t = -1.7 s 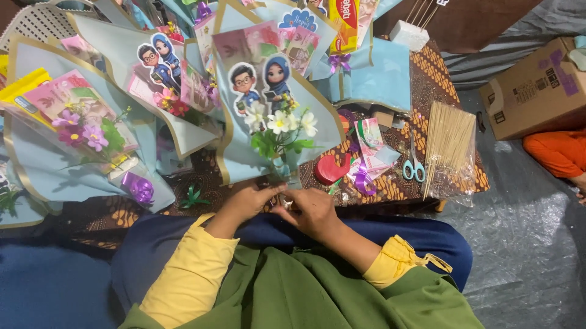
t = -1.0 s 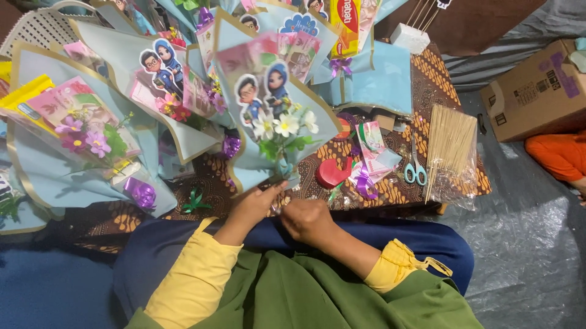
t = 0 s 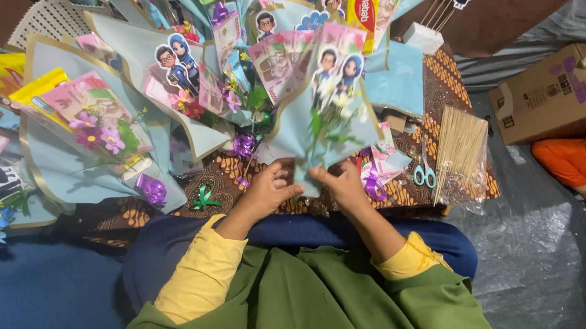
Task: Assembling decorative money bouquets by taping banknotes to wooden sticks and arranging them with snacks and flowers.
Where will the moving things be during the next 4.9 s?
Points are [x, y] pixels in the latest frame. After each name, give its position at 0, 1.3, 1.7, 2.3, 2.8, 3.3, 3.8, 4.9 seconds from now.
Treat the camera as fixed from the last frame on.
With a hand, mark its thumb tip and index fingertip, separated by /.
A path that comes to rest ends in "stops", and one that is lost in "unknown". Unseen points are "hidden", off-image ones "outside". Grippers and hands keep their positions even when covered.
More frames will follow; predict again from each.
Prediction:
white-flower money bouquet: [328, 102] [389, 75] [380, 55] [176, 152] [144, 120] [158, 114] [163, 135] [143, 134]
purple-flower money bouquet with yellow snack: [97, 135] [97, 135] [97, 135] [90, 140] [54, 143] [59, 137] [73, 159] [54, 149]
left hand: [309, 188]/[299, 162] [292, 211]/[285, 200] [162, 211]/[147, 218] [162, 215]/[140, 206] [129, 206]/[119, 207] [134, 198]/[118, 202] [122, 210]/[118, 213] [134, 197]/[107, 198]
right hand: [312, 171]/[317, 163] [335, 145]/[345, 148] [332, 130]/[347, 137] [209, 217]/[215, 190] [186, 187]/[199, 170] [186, 177]/[204, 168] [182, 186]/[196, 174] [181, 189]/[195, 184]

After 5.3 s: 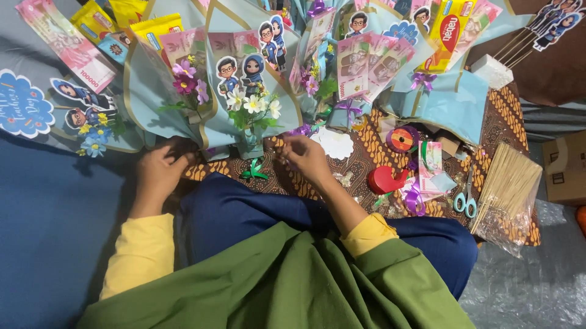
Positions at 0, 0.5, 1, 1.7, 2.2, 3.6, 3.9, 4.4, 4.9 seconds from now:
shiny green ribbon bow: [254, 172] [254, 166] [262, 167] [281, 147] stops
crumpled clear tape scraps: [344, 180] [344, 180] [344, 180] [344, 180] [344, 180] [344, 180] [448, 179] [422, 183] [417, 186]
left hand: [190, 155]/[171, 149] [265, 206]/[263, 196] [282, 214]/[278, 204] [286, 214]/[282, 204] [289, 209]/[285, 197] [354, 184]/[358, 161] [335, 159]/[337, 153] [333, 172]/[334, 167] [337, 191]/[340, 162]
right hand: [281, 157]/[280, 142] [258, 194]/[248, 182] [272, 182]/[269, 175] [293, 155]/[294, 138] [318, 205]/[322, 179] [423, 136]/[427, 131] [375, 180]/[379, 172] [364, 207]/[367, 205] [366, 209]/[369, 209]

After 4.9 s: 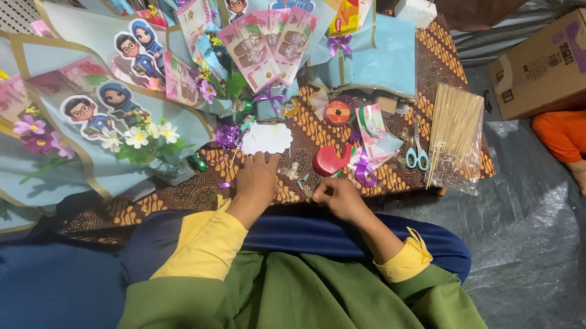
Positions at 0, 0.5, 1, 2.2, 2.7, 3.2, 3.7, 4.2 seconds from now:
crumpled clear tape scraps: [308, 190] [321, 189] hidden [307, 170] [297, 179] [325, 179] [349, 174] [332, 183]
left hand: [280, 190]/[275, 159] [279, 189]/[274, 160] [272, 157]/[271, 141] [306, 175]/[307, 171] [292, 181]/[298, 169] [308, 176]/[305, 149] [296, 170]/[296, 168] [307, 197]/[318, 182]
right hand: [314, 199]/[317, 198] [325, 179]/[326, 171] [290, 172]/[294, 174] [306, 169]/[317, 161] [301, 184]/[300, 169] [331, 172]/[335, 167] [359, 166]/[358, 160] [331, 187]/[332, 175]

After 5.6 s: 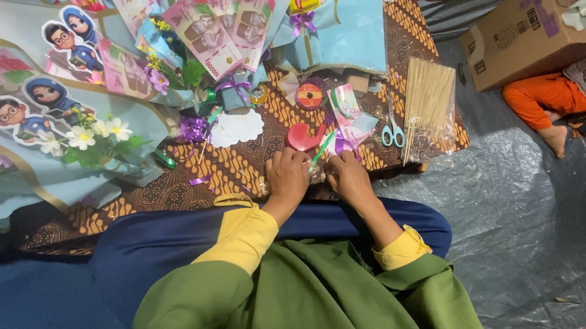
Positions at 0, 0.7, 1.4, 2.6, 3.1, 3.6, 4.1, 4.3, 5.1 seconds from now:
crumpled clear tape scraps: [317, 173] [318, 171] [325, 173] [323, 179] [334, 173] [347, 167] [322, 163] [309, 161] [278, 138]
short green ribbon strip: [322, 149] [324, 147] hidden [322, 189] [333, 191] [346, 194] [327, 184] [317, 179] [286, 152]
left hand: [307, 166]/[304, 161] [311, 164]/[308, 161] [301, 174]/[305, 136] [314, 182]/[316, 157] [314, 181]/[316, 159] [322, 174]/[322, 153] [308, 159]/[309, 153] [311, 153]/[311, 152] [275, 134]/[276, 136]
right hand: [330, 175]/[330, 168] [331, 173]/[330, 162] [329, 175]/[329, 178] [330, 170]/[328, 163] [337, 170]/[340, 173] [344, 164]/[356, 160] [304, 163]/[305, 161] [310, 159]/[316, 155] [389, 114]/[392, 105]

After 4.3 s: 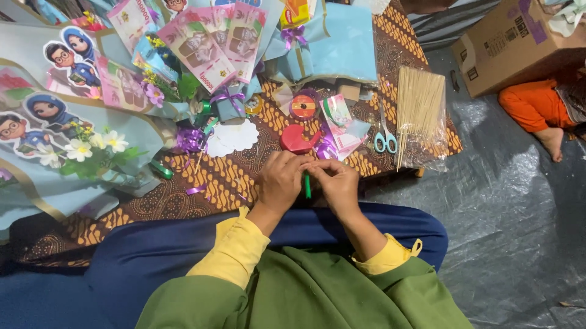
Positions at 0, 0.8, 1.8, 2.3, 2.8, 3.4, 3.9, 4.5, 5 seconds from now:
crumpled clear tape scraps: [306, 169] [275, 147] [277, 159] [286, 161] [282, 161] [274, 155] [296, 169] [277, 160] [275, 159]
short green ribbon strip: [308, 186] [279, 164] [279, 173] [282, 180] [279, 169] [275, 153] [299, 169] hidden hidden
light blue paper scrap: [357, 129] [366, 127] [366, 159] [366, 159] [366, 159] [365, 153] [336, 157] [287, 178] [290, 173]
left hand: [307, 162]/[308, 161] [272, 143]/[273, 145] [273, 159]/[275, 155] [287, 159]/[286, 151] [275, 145]/[283, 151] [270, 151]/[264, 141] [295, 159]/[298, 155] [285, 152]/[281, 140] [290, 165]/[292, 148]
right hand: [307, 167]/[313, 163] [384, 122]/[388, 113] [389, 136]/[396, 130] [280, 170]/[291, 152] [282, 155]/[286, 153] [352, 155]/[369, 140] [343, 160]/[344, 158] [282, 166]/[286, 157] [293, 164]/[290, 161]

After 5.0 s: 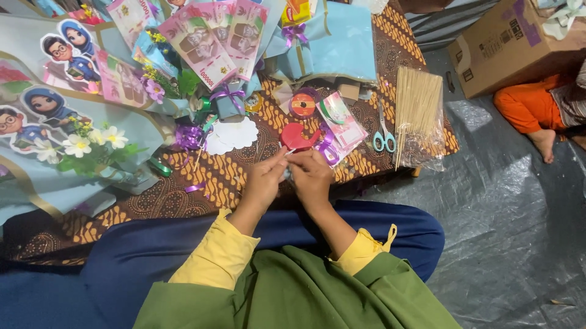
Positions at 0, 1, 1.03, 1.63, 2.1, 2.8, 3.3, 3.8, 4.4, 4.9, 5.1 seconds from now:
light blue paper scrap: [286, 172] [266, 174] [265, 174] [266, 170] [271, 180] [276, 175] [280, 176] [286, 157] [296, 170] [392, 92] [391, 83]
small light blue paper scrap: [365, 95] [363, 93] [362, 92] [362, 104] [272, 164] [278, 171] [278, 164] [286, 157] [296, 169] [392, 91] [391, 83]
left hand: [286, 163]/[288, 147] [265, 159]/[270, 147] [265, 160]/[271, 148] [263, 153]/[273, 142] [276, 163]/[281, 150] [281, 161]/[279, 145] [280, 166]/[261, 122] [287, 163]/[286, 150] [291, 169]/[283, 158] [249, 148]/[256, 150] [248, 152]/[255, 155]
right hand: [288, 163]/[286, 160] [364, 106]/[361, 94] [363, 105]/[361, 95] [364, 112]/[372, 114] [278, 167]/[288, 153] [282, 169]/[281, 163] [282, 171]/[280, 158] [289, 156]/[289, 166] [289, 178]/[293, 166] [389, 97]/[395, 96] [395, 85]/[397, 84]

